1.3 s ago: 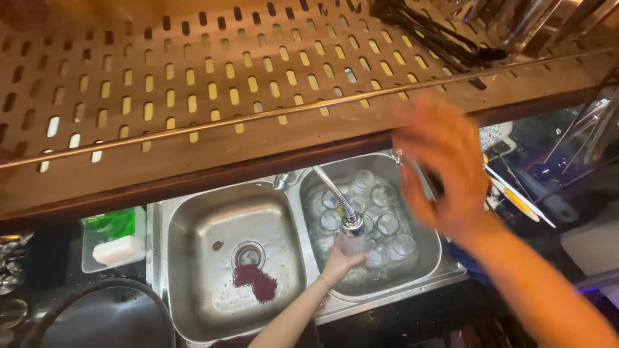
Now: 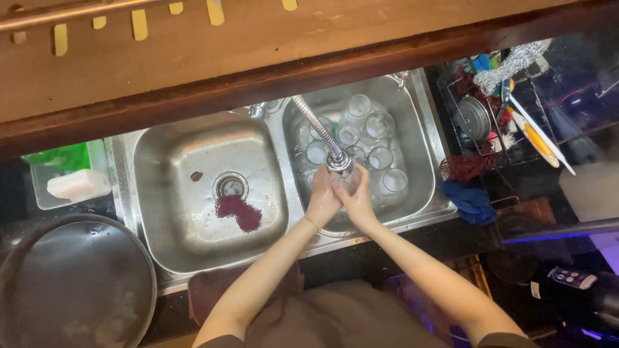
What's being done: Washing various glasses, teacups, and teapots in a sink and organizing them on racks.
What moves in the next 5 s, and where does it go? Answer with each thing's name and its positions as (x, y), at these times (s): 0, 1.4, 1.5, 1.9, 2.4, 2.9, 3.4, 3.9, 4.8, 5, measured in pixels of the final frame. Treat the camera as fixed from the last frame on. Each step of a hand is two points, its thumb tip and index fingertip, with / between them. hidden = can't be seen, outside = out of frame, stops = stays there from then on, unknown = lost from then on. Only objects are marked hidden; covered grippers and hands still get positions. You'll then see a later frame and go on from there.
short clear tumbler: (344, 180) (436, 202) (443, 201) (516, 148) outside hidden hidden hidden hidden hidden
clear drinking glass: hidden (349, 196) (351, 194) (344, 167) (342, 168) (334, 177) (329, 179) (330, 189) (338, 201) (340, 203)
left hand: (348, 188)/(337, 163) (339, 176)/(351, 177) (337, 168)/(357, 176) (358, 177)/(346, 152) (354, 184)/(333, 152) (341, 176)/(335, 164) (339, 193)/(326, 175) (345, 198)/(335, 178) (315, 146)/(315, 125) (319, 151)/(322, 140)
right hand: (334, 188)/(353, 163) (458, 190)/(419, 185) (471, 199)/(431, 180) (469, 198)/(585, 78) outside (374, 92)/(392, 77) (320, 172)/(325, 171) (327, 176)/(331, 176) (329, 222)/(350, 189) (333, 216)/(345, 191)

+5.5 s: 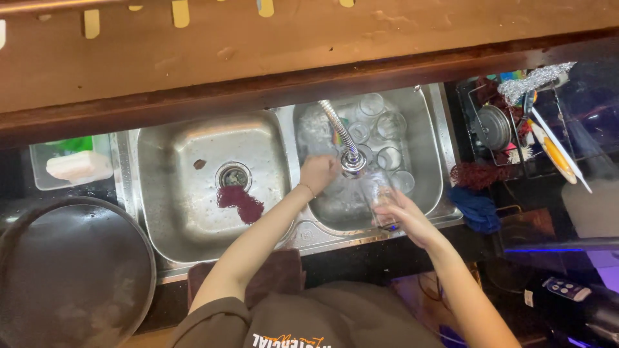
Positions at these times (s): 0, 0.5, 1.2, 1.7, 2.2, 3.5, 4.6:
clear drinking glass: (381, 201) (466, 199) outside outside hidden hidden hidden
clear drinking glass: (319, 145) (346, 184) (346, 176) (343, 184) (342, 182) (337, 169) (334, 201)
brown towel: (247, 276) (247, 276) (247, 276) (247, 276) (247, 276) (315, 269) (362, 256)
left hand: (338, 165)/(332, 167) (345, 161)/(356, 162) (356, 195)/(338, 162) (355, 191)/(341, 172) (359, 200)/(357, 184) (349, 184)/(333, 148) (347, 182)/(347, 172)
right hand: (381, 209)/(377, 190) (465, 230)/(475, 179) outside unknown

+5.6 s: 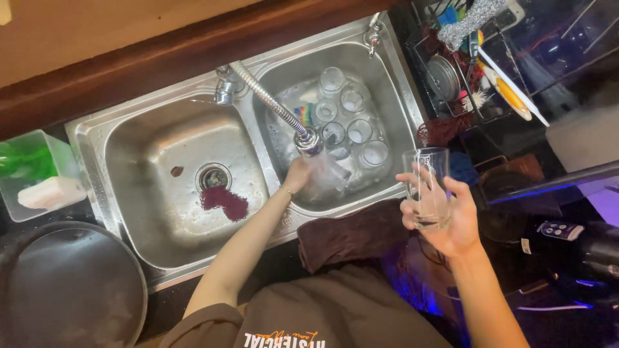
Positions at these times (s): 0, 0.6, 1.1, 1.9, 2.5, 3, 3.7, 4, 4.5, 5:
clear drinking glass: (427, 189) (452, 123) outside outside outside outside hidden hidden hidden hidden
clear drinking glass: (329, 172) (324, 160) (316, 164) (315, 167) (319, 168) (320, 168) (320, 177) (316, 174) stops
left hand: (319, 163)/(321, 166) (337, 170)/(327, 168) (331, 170)/(308, 149) (330, 181)/(311, 153) (333, 183)/(312, 151) (334, 182)/(310, 152) (342, 190)/(342, 176) (326, 188)/(324, 170) (331, 179)/(313, 159) (289, 155)/(304, 157)
right hand: (453, 179)/(416, 166) (439, 208)/(564, 65) unknown

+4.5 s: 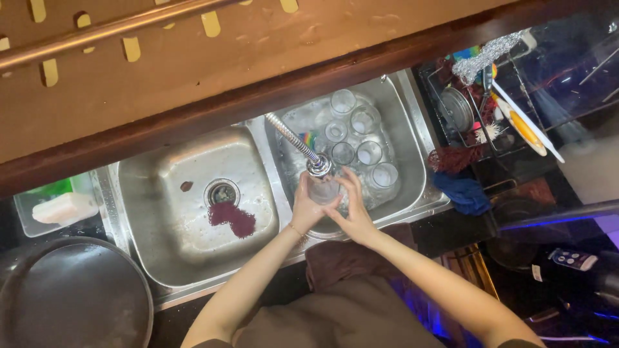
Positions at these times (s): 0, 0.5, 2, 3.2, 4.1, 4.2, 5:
clear drinking glass: (323, 190) (321, 190) (460, 221) hidden hidden hidden hidden
large clear glass: (383, 176) (383, 176) (346, 184) (343, 175) (329, 183) (329, 184) (318, 180)
left hand: (339, 196)/(322, 175) (297, 168)/(311, 170) (324, 168)/(326, 171) (335, 169)/(342, 169) (337, 201)/(319, 162) (339, 204)/(328, 166) (330, 195)/(313, 163)
right hand: (326, 207)/(337, 178) (337, 169)/(320, 184) (427, 275)/(610, 168) unknown

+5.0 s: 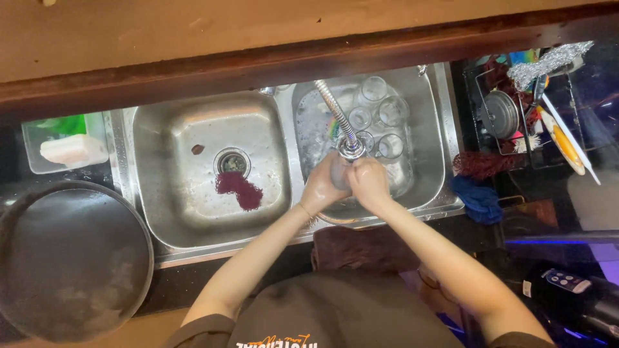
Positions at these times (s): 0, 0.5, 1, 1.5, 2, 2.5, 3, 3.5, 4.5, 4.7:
large clear glass: (341, 172) (347, 171) (352, 178) (371, 156) (360, 187) (432, 189) (490, 190) (577, 155) hidden hidden
tall clear glass: (390, 147) (390, 147) (390, 147) (390, 147) (390, 147) (389, 149) (370, 167) (369, 153) (362, 165) (371, 156)
flexible chrome faucet sprayer: (351, 148) (351, 148) (357, 144) (372, 124) (370, 135) stops
left hand: (350, 189)/(338, 154) (352, 193)/(333, 154) (361, 163)/(347, 134) (369, 145)/(366, 133) (375, 164)/(369, 147) (383, 173)/(392, 160) (370, 164)/(367, 159) (364, 151)/(362, 141) (364, 154)/(363, 141) (377, 173)/(373, 151)
right hand: (346, 169)/(347, 173) (332, 185)/(361, 149) (370, 151)/(345, 155) (355, 166)/(389, 132) (370, 169)/(370, 161) (447, 202)/(444, 185) (504, 223)/(522, 187) (533, 229)/outside unknown

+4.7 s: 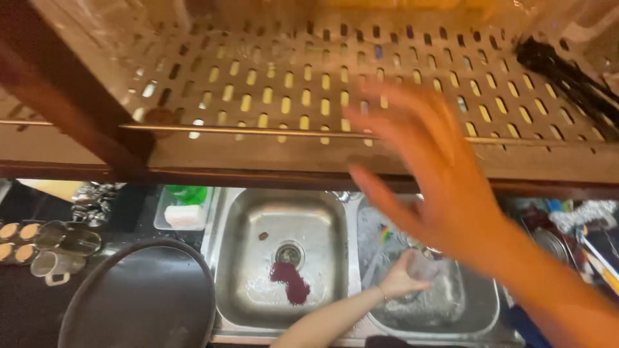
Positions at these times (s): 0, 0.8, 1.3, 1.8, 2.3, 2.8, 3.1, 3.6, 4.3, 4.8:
tall clear glass: (424, 267) (412, 265) (422, 269) (426, 290) (435, 284) (467, 306) (512, 316) (569, 289) (340, 26) (322, 32)
tall clear glass: (452, 229) (452, 229) (452, 229) (452, 229) (447, 240) (435, 257) (431, 282) (436, 263) (424, 289) (428, 298)
left hand: (432, 283)/(427, 261) (415, 287)/(417, 260) (415, 277)/(415, 252) (396, 265)/(404, 263) (431, 260)/(440, 248) (431, 270)/(424, 267) (399, 254)/(413, 257) (438, 281)/(420, 246) (419, 254)/(424, 257) (443, 271)/(439, 269)
right hand: (356, 176)/(357, 126) (411, 271)/(409, 277) (424, 279)/(428, 266) (429, 288)/(416, 286) (424, 298)/(444, 274) (473, 320)/(470, 308) (517, 326)/(502, 306) (560, 336)/(616, 285) (325, 39)/outside (431, 163)/(443, 109)

